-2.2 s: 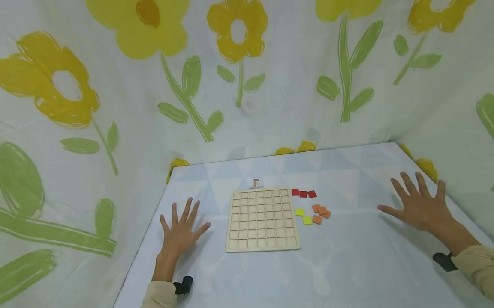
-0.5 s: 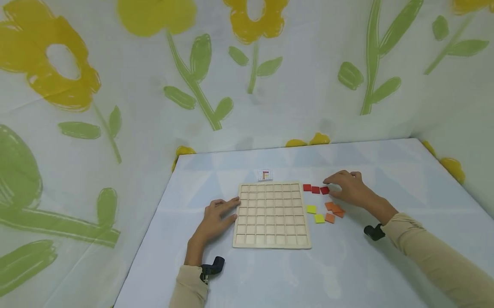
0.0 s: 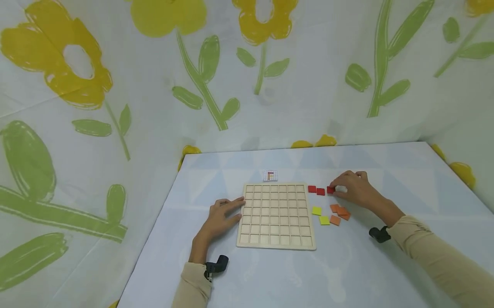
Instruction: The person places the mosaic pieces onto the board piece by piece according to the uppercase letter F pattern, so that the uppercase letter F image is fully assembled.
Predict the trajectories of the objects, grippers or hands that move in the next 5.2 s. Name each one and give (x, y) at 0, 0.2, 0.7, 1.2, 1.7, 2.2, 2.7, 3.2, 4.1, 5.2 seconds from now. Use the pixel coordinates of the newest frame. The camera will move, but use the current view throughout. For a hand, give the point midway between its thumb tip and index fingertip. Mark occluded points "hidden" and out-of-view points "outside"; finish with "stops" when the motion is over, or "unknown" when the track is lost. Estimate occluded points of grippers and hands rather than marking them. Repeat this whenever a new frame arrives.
red square tile: (330, 190) (327, 186) (303, 186) (277, 188) (269, 191) (267, 197) stops
right hand: (332, 193) (328, 190) (303, 190) (278, 192) (269, 195) (266, 199) (264, 198) (265, 198) (282, 192) (320, 191)

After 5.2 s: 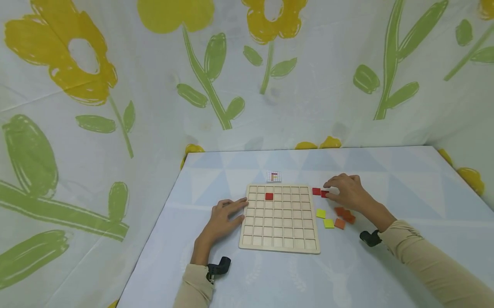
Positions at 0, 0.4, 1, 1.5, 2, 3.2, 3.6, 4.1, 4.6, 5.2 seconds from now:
red square tile: (324, 194) (325, 194) (326, 191) (319, 189) (309, 190) (290, 190) (285, 191) (280, 192) (278, 194) (277, 196)
right hand: (324, 193) (326, 196) (326, 194) (320, 192) (310, 193) (290, 194) (285, 194) (280, 194) (277, 197) (277, 198)

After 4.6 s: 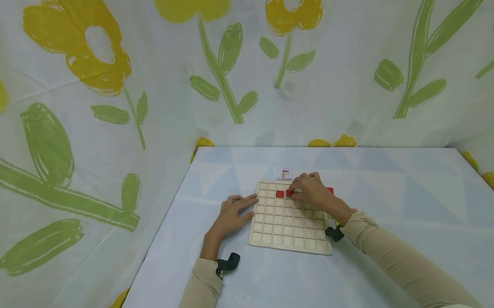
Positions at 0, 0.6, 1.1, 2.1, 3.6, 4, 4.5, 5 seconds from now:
red square tile: (330, 190) (330, 190) (330, 190) (330, 190) (331, 188) (328, 187) (321, 188) (315, 189)
right hand: (289, 195) (289, 196) (289, 196) (315, 190) (330, 191) (328, 191) (321, 191) (315, 193)

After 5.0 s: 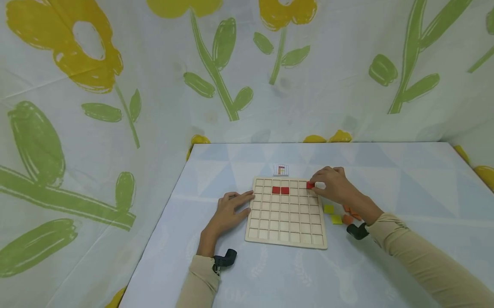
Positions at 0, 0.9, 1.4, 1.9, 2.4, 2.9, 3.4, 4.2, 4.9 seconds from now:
red square tile: (310, 185) (299, 186) (294, 188) stops
right hand: (310, 189) (298, 190) (294, 191) (293, 192) (293, 192) (293, 192) (293, 193) (306, 189) (335, 196)

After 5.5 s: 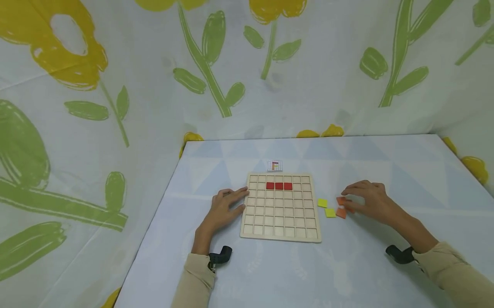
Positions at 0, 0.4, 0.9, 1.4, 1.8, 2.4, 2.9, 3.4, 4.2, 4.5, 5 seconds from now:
orange square tile: hidden (348, 203) (344, 201) (331, 194) (323, 192) (307, 191) (295, 190) (283, 190) (271, 192) stops
right hand: (342, 202) (345, 207) (341, 205) (331, 199) (322, 196) (306, 195) (293, 194) (280, 194) (268, 197) stops

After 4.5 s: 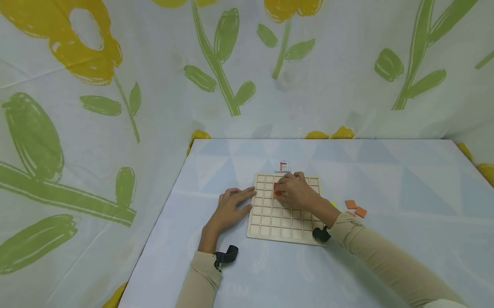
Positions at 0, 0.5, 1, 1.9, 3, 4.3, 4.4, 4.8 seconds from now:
orange square tile: (350, 204) (350, 204) (350, 204) hidden (351, 202) (330, 197) (328, 198) (318, 198)
right hand: (275, 198) (277, 197) (292, 198) (327, 200) (349, 207) (329, 201) (326, 201) (315, 202)

